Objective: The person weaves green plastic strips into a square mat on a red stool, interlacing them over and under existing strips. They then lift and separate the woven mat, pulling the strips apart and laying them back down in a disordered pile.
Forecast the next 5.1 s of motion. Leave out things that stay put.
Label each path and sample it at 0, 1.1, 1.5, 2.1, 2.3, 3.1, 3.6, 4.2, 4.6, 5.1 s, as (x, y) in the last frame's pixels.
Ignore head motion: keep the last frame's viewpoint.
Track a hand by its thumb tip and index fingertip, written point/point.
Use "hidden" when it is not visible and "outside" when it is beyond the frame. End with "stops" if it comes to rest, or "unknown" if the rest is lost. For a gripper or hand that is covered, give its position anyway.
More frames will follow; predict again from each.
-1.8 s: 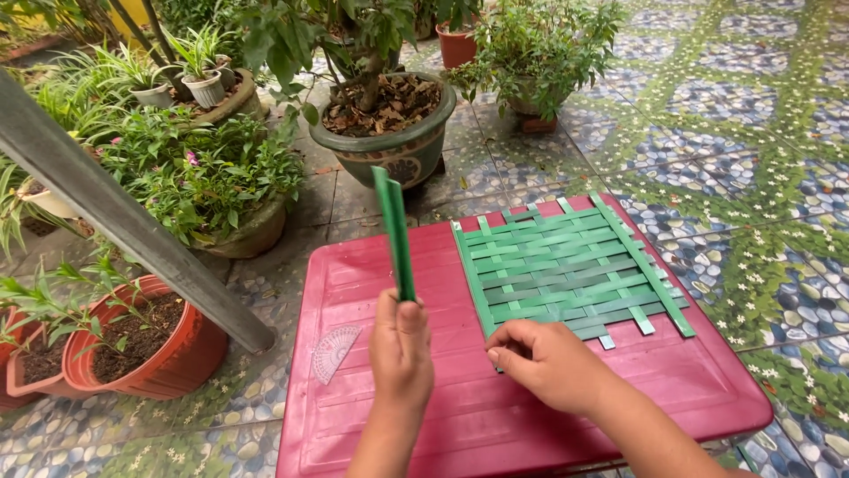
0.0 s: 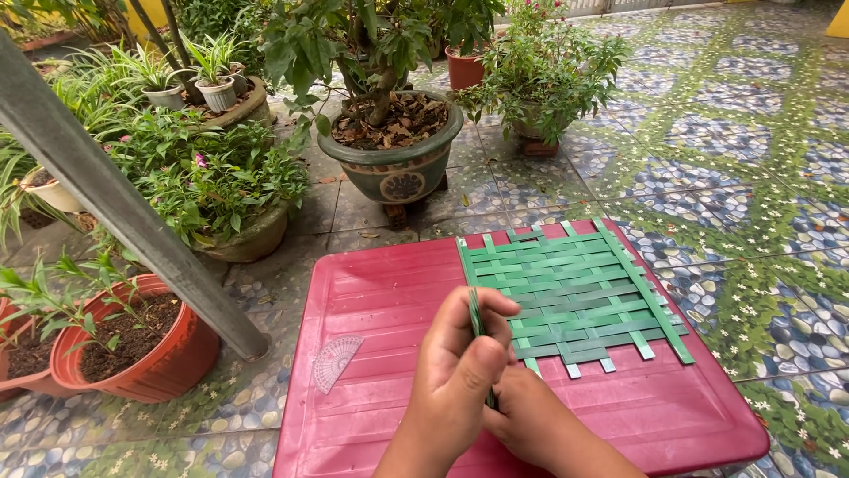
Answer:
small bundle of green strips: (482, 343) (506, 353) (501, 349) (460, 338) (451, 342) (379, 353) (384, 301) stops
woven green strip mat: (566, 297) (566, 297) (566, 297) (566, 297) (566, 297) (566, 297) (566, 297) (530, 309) (511, 286) (509, 285)
green plastic strip: (642, 288) (642, 288) (642, 288) (642, 288) (642, 288) (642, 288) (642, 288) (618, 297) (612, 277) (609, 278)
light green plastic strip: (606, 288) (606, 288) (606, 288) (606, 288) (606, 288) (606, 288) (606, 288) (583, 301) (570, 275) (571, 276)
thick folded green strip: (468, 272) (468, 272) (468, 272) (468, 272) (468, 272) (468, 272) (468, 272) (459, 313) (437, 287) (437, 289)
left hand: (501, 343)/(514, 319) (483, 335)/(492, 296) (490, 338)/(474, 278) (459, 344)/(468, 320) (449, 350)/(460, 344) (371, 347)/(363, 338) (475, 342)/(458, 320) (443, 317)/(448, 324) (426, 321)/(428, 312) (422, 319)/(427, 304)

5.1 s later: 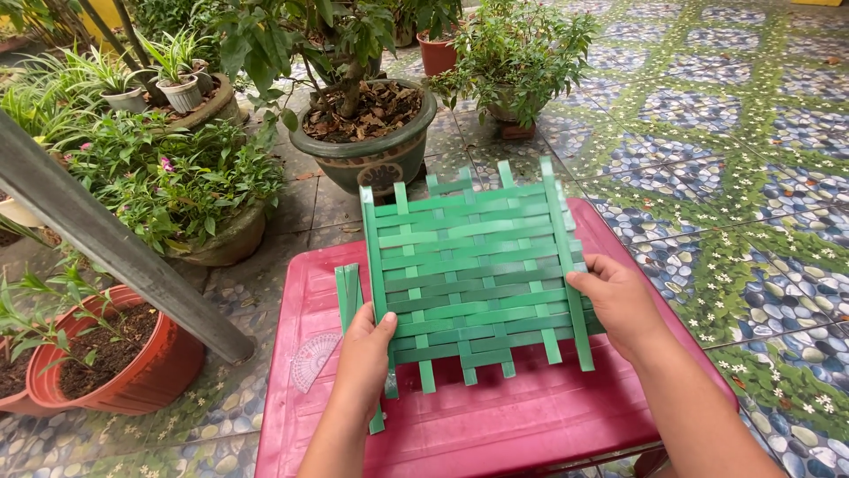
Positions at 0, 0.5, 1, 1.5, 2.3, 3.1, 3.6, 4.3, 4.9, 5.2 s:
woven green strip mat: (470, 276) (461, 296) (459, 295) (459, 297) (448, 303) (435, 293) (426, 286) (418, 285) (435, 274) (439, 276)
green plastic strip: (566, 263) (554, 276) (555, 275) (558, 277) (592, 279) (573, 283) stops
light green plastic strip: (529, 263) (521, 279) (517, 279) (515, 282) (502, 294) (493, 274) (483, 267) (567, 281) (547, 281) (547, 281)
thick folded green strip: (378, 289) (372, 310) (367, 308) (366, 309) (362, 313) (349, 309) (340, 306) (332, 307) (344, 290) (348, 295)
light green plastic strip: hidden hidden hidden hidden (396, 311) (384, 303) (376, 299) (368, 299) (381, 288) (384, 293)
left hand: (391, 315)/(398, 299) (392, 308)/(365, 310) (385, 307)/(360, 306) (384, 308)/(356, 308) (380, 310)/(351, 310) (365, 306)/(371, 295) (357, 304)/(361, 293) (349, 304)/(354, 293) (363, 303)/(365, 285) (364, 304)/(369, 288)
right hand: (570, 275)/(564, 269) (549, 283)/(546, 279) (554, 283)/(552, 283) (555, 283)/(555, 284) (596, 286)/(600, 279) (562, 295)/(569, 329) (516, 323)/(517, 339) (594, 311)/(598, 332) (564, 275)/(553, 277) (549, 286)/(548, 285)

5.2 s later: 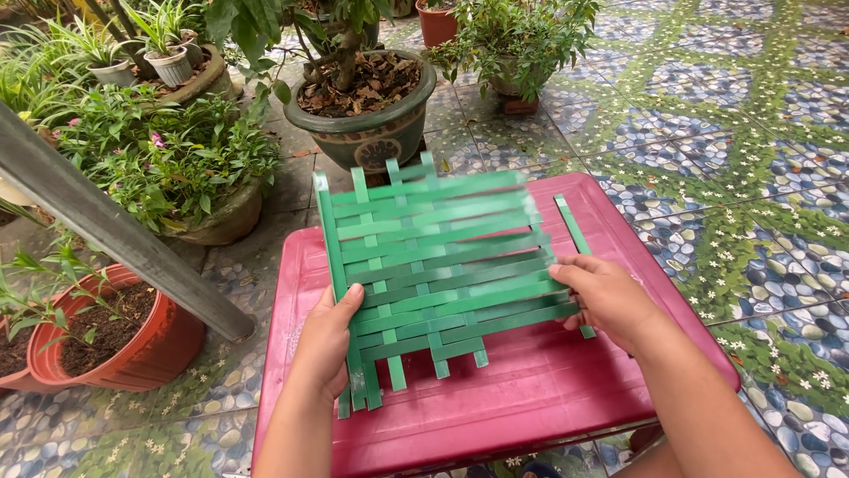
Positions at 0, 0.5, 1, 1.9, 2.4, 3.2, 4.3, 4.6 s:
woven green strip mat: (435, 259) (431, 273) (436, 275) (434, 273) (433, 270) (421, 293) (368, 343) (338, 360)
joined pair of green strips: (432, 263) (431, 276) (434, 273) (437, 273) (455, 263) (468, 281) (475, 303) (473, 301)
thick folded green strip: (338, 279) (337, 291) (342, 291) (342, 291) (329, 292) (308, 314) (252, 355) (221, 370)
light green plastic strip: (378, 276) (374, 288) (379, 286) (379, 288) (368, 283) (346, 307) (290, 347) (260, 359)
left hand: (357, 287)/(363, 270) (353, 288)/(353, 274) (359, 289)/(363, 278) (360, 291)/(368, 279) (349, 289)/(358, 277) (328, 310)/(337, 301) (271, 349)/(253, 351) (238, 360)/(212, 371)
right hand: (552, 268)/(550, 267) (535, 302)/(568, 327) (464, 321)/(472, 338) (469, 321)/(485, 342) (485, 310)/(493, 326) (498, 324)/(507, 335) (506, 347)/(498, 361) (510, 348)/(501, 355)

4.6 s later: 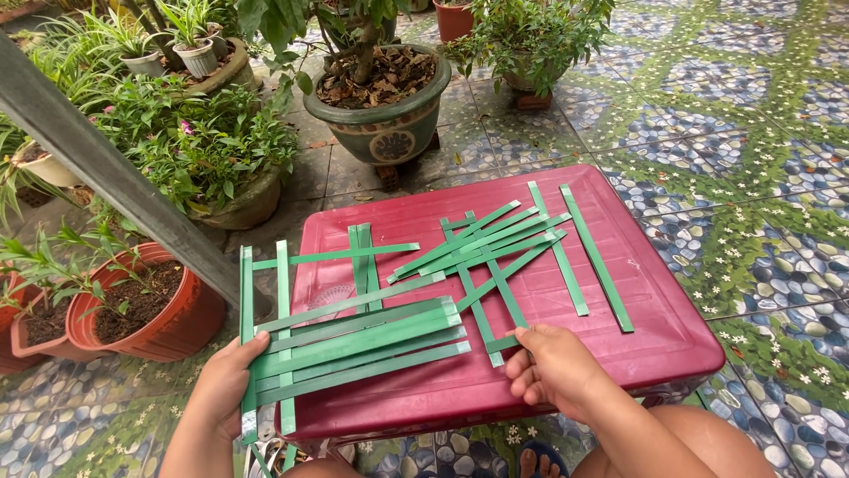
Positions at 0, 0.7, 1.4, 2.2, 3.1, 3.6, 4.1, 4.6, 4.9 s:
woven green strip mat: (356, 339) (454, 270) (492, 286) hidden hidden hidden hidden hidden hidden
thick folded green strip: (248, 343) (348, 289) (416, 297) (408, 308) (397, 310) (413, 309) (437, 315) (437, 316) (398, 304)
light green plastic strip: (284, 335) (384, 279) (462, 287) (471, 300) (449, 311) (459, 326) (491, 341) (468, 362) (429, 341)
large bunch of green strips: hidden hidden (543, 267) (550, 277) (622, 252) (570, 262) (583, 258) (600, 255) (656, 234)
left hand: (265, 333)/(239, 344) (370, 281)/(363, 285) (426, 285)/(434, 278) (426, 301)/(433, 286) (423, 322)/(445, 277) (439, 337)/(475, 302) (450, 370)/(501, 350) (445, 365)/(489, 361) (420, 343)/(456, 330)
right hand: (519, 332)/(510, 338) (497, 310)/(483, 307) (555, 233)/(536, 250) (562, 244)/(545, 261) (633, 214)/(621, 229) (534, 251)/(531, 234) (563, 260)/(550, 261) (559, 244)/(578, 255) (615, 214)/(623, 230)

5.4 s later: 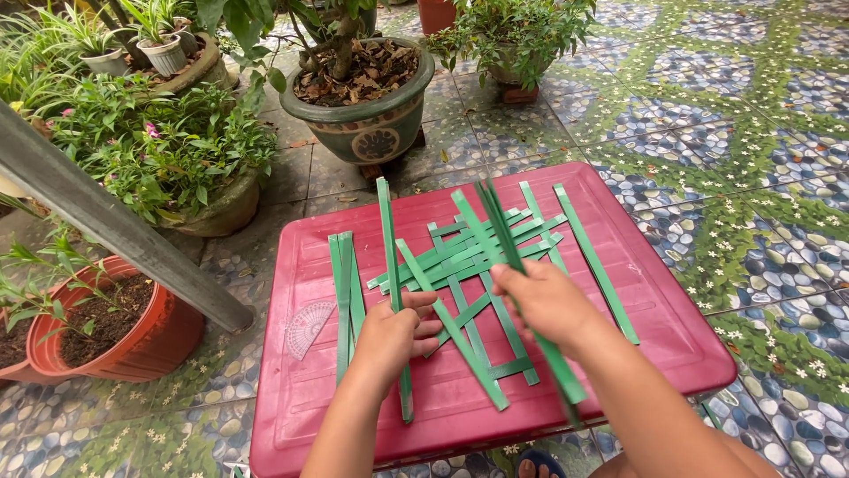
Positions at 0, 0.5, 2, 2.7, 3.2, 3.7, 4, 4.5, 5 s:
joined pair of green strips: (478, 303) (478, 303) (478, 303) (478, 303) (478, 303) (478, 303) (478, 303) (479, 301) (497, 291)
thick folded green strip: (395, 297) (400, 311) (415, 302) (430, 309) (600, 270) (628, 277) stops
large bunch of green strips: (528, 295) (465, 361) (433, 351) stops
left hand: (409, 324)/(441, 299) (423, 313)/(427, 299) (422, 330)/(391, 295) (439, 313)/(425, 294) (516, 270)/(500, 241) (456, 223)/(448, 209) (455, 224)/(443, 207) (451, 280)/(426, 244) (484, 293)/(431, 246)
right hand: (496, 266)/(497, 292) (459, 301)/(468, 266) (468, 346)/(503, 304) (471, 313)/(482, 296) (590, 256)/(595, 244) (541, 274)/(548, 264) (489, 329)/(516, 304) (503, 321)/(514, 310) (516, 302)/(524, 314)

